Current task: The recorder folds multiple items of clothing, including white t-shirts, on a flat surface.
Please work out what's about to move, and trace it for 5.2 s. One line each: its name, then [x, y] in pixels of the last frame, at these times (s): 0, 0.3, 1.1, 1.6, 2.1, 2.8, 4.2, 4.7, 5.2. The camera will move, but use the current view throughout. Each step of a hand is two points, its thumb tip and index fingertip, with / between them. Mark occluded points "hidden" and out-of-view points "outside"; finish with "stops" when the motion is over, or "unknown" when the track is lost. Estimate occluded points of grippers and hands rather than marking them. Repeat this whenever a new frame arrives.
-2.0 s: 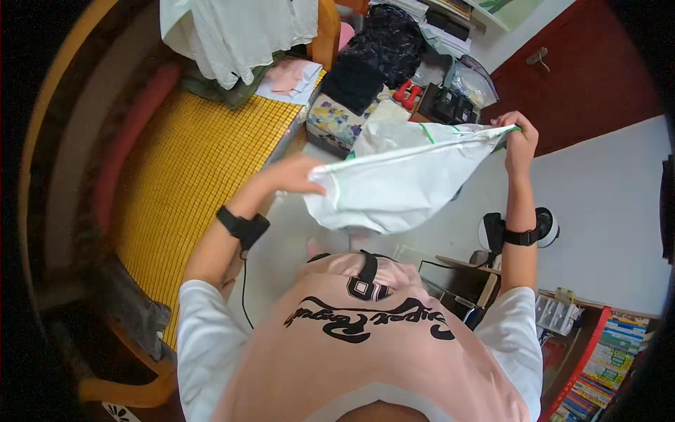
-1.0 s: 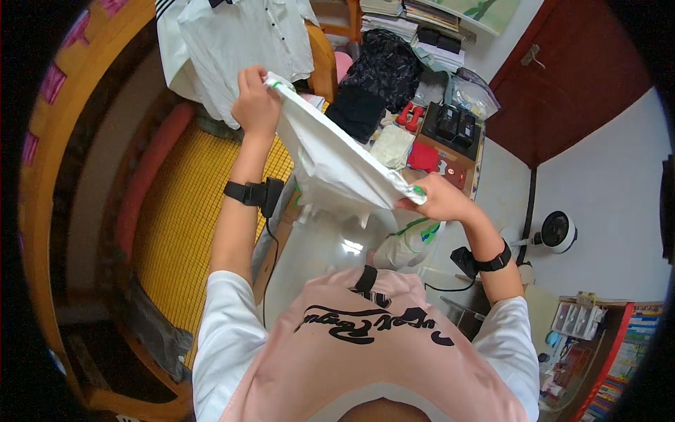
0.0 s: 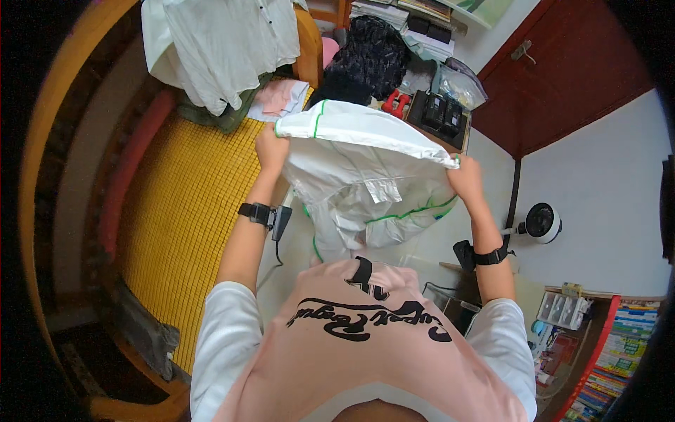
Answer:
white jacket with green trim: [364, 177] [372, 173] [434, 178] [386, 194] [365, 188] [352, 158] [319, 122] [303, 113] [333, 136]
left hand: [286, 131]/[281, 128] [302, 156]/[307, 172] [358, 224]/[359, 211] [298, 141]/[298, 140] [284, 147]/[279, 151] [388, 195]/[390, 171] [241, 72]/[255, 59] [205, 107]/[215, 92] [316, 110]/[316, 67]
right hand: [447, 162]/[447, 162] [433, 162]/[429, 162] [534, 150]/[519, 129] [486, 194]/[494, 179] [460, 180]/[452, 181] [389, 161]/[388, 156] [406, 84]/[404, 78] [382, 67]/[375, 55] [376, 67]/[364, 52]

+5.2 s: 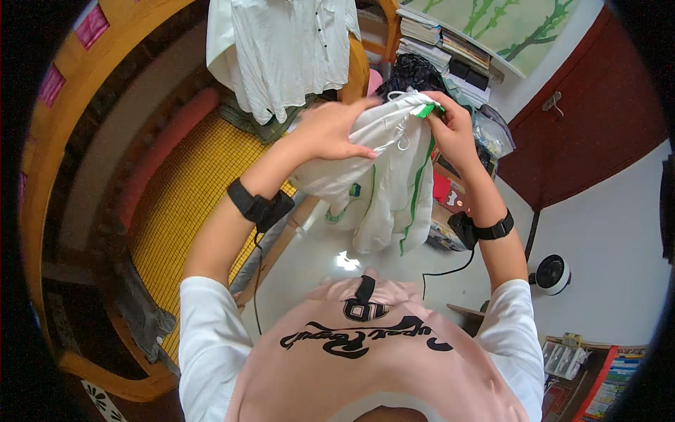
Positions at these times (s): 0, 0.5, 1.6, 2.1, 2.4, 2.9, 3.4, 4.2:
white jacket with green trim: [380, 169] [377, 171] [382, 140] [394, 124] [394, 116] [416, 130] [417, 130] [447, 155]
left hand: [368, 142]/[373, 103] [367, 102]/[372, 101] [388, 193]/[379, 182] [359, 176]/[360, 157] [387, 179]/[384, 163] [377, 210]/[369, 194] [407, 204]/[397, 186] [347, 217]/[342, 211]
right hand: [425, 113]/[418, 98] [427, 118]/[427, 110] [438, 54]/[429, 45] [465, 66]/[455, 40] [458, 30]/[435, 17] [463, 69]/[462, 53] [465, 80]/[469, 62] [514, 101]/[511, 89]

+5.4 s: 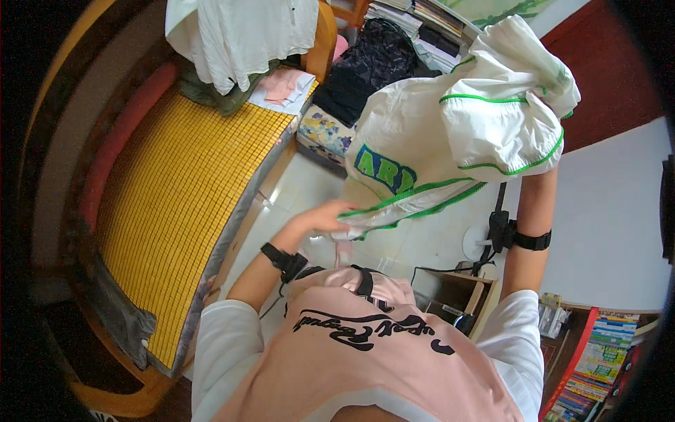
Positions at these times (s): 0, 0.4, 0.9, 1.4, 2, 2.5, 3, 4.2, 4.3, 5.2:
white jacket with green trim: [448, 132] [452, 139] [452, 144] [429, 125] [408, 102] [424, 68] [424, 73] [355, 133] [357, 132] [353, 104]
left hand: [349, 221]/[356, 208] [341, 143]/[337, 114] [328, 136]/[322, 133] [362, 178]/[361, 167] [380, 212]/[354, 166] [383, 132]/[367, 115] [362, 59]/[371, 51] [370, 156]/[382, 149] [370, 156]/[382, 150] [341, 121]/[344, 119]
right hand: [535, 95]/[526, 81] [542, 115]/[533, 99] [548, 124]/[540, 107] [487, 82]/[494, 74] [444, 61]/[469, 61] [456, 43]/[467, 41] [481, 111]/[482, 111] [388, 185]/[393, 190] [388, 178]/[394, 183] [346, 117]/[352, 114]

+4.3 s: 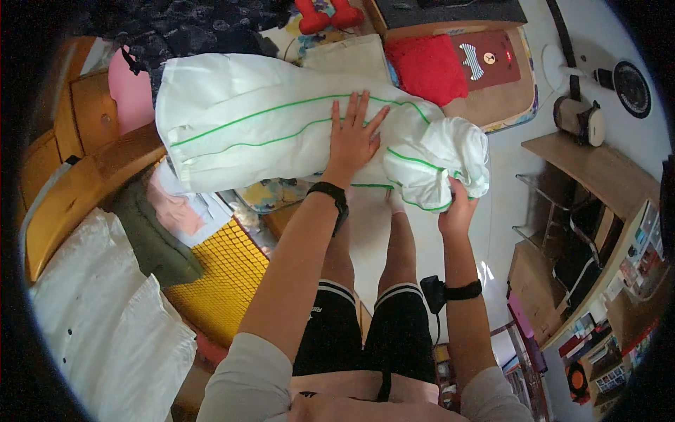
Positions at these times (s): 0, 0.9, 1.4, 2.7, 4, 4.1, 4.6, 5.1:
white jacket with green trim: [316, 127] [246, 115] [259, 118] [332, 110] [347, 100] [347, 98] [343, 98] [341, 92]
left hand: [379, 135]/[388, 107] [283, 184]/[281, 176] [278, 128]/[274, 101] [333, 189]/[336, 169] [340, 103]/[325, 70] [350, 104]/[340, 72] [345, 100]/[342, 68] [328, 117]/[327, 91]
right hand: [451, 179]/[463, 164] [276, 157]/[273, 130] [334, 141]/[354, 126] [316, 139]/[319, 112] [396, 148]/[402, 132] [405, 144]/[408, 136] [360, 147]/[364, 115] [371, 154]/[374, 136]

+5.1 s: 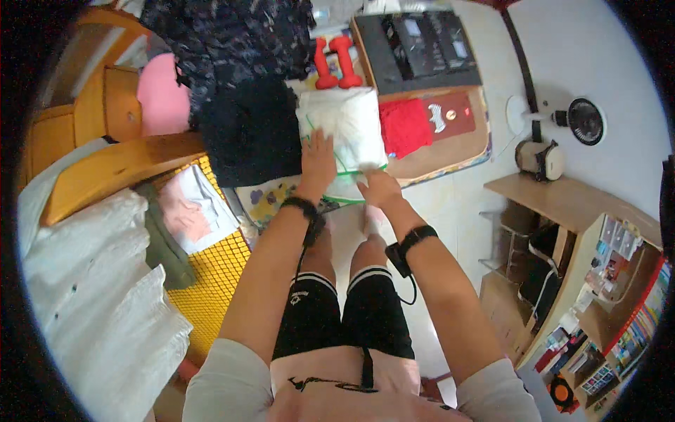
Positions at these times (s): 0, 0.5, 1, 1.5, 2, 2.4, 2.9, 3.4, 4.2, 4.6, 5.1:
white jacket with green trim: [343, 137] [350, 156] stops
left hand: [330, 155]/[331, 135] [300, 241]/[296, 237] [327, 370]/[324, 363] [370, 415]/[369, 411] outside outside outside outside outside outside outside
right hand: [360, 185]/[362, 173] [423, 186]/[430, 180] [318, 344]/[313, 332] outside/[341, 419] outside outside unknown

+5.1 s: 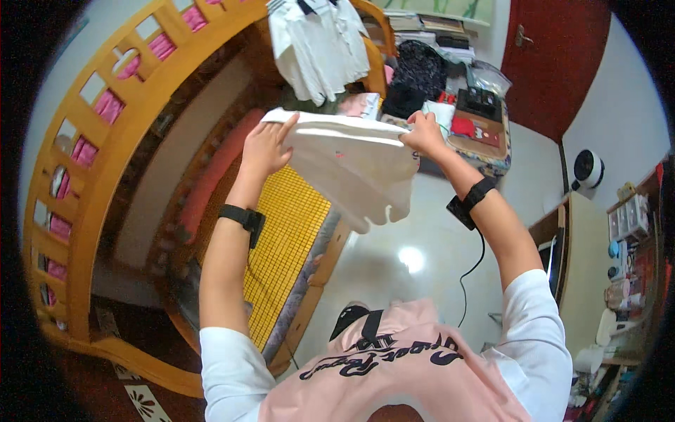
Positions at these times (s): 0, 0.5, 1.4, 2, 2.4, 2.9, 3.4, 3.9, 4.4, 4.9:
white sleeveless shirt with small logo: [348, 164] [405, 163] [409, 122] [421, 103] [421, 130] [423, 135] [420, 114] [420, 109] [419, 110] [419, 96]
left hand: [293, 147]/[297, 110] [368, 128]/[359, 124] [371, 87]/[371, 94] [405, 71]/[394, 66] [392, 155]/[390, 155] [399, 147]/[395, 152] [380, 111]/[381, 113] [379, 104]/[376, 108] [374, 99]/[375, 101] [373, 79]/[371, 79]
right hand: [405, 137]/[412, 122] [435, 134]/[433, 130] [442, 94]/[448, 102] [442, 78]/[453, 78] [439, 167]/[446, 166] [446, 163]/[449, 166] [456, 137]/[453, 136] [452, 128]/[456, 126] [457, 131]/[461, 132] [466, 99]/[472, 100]

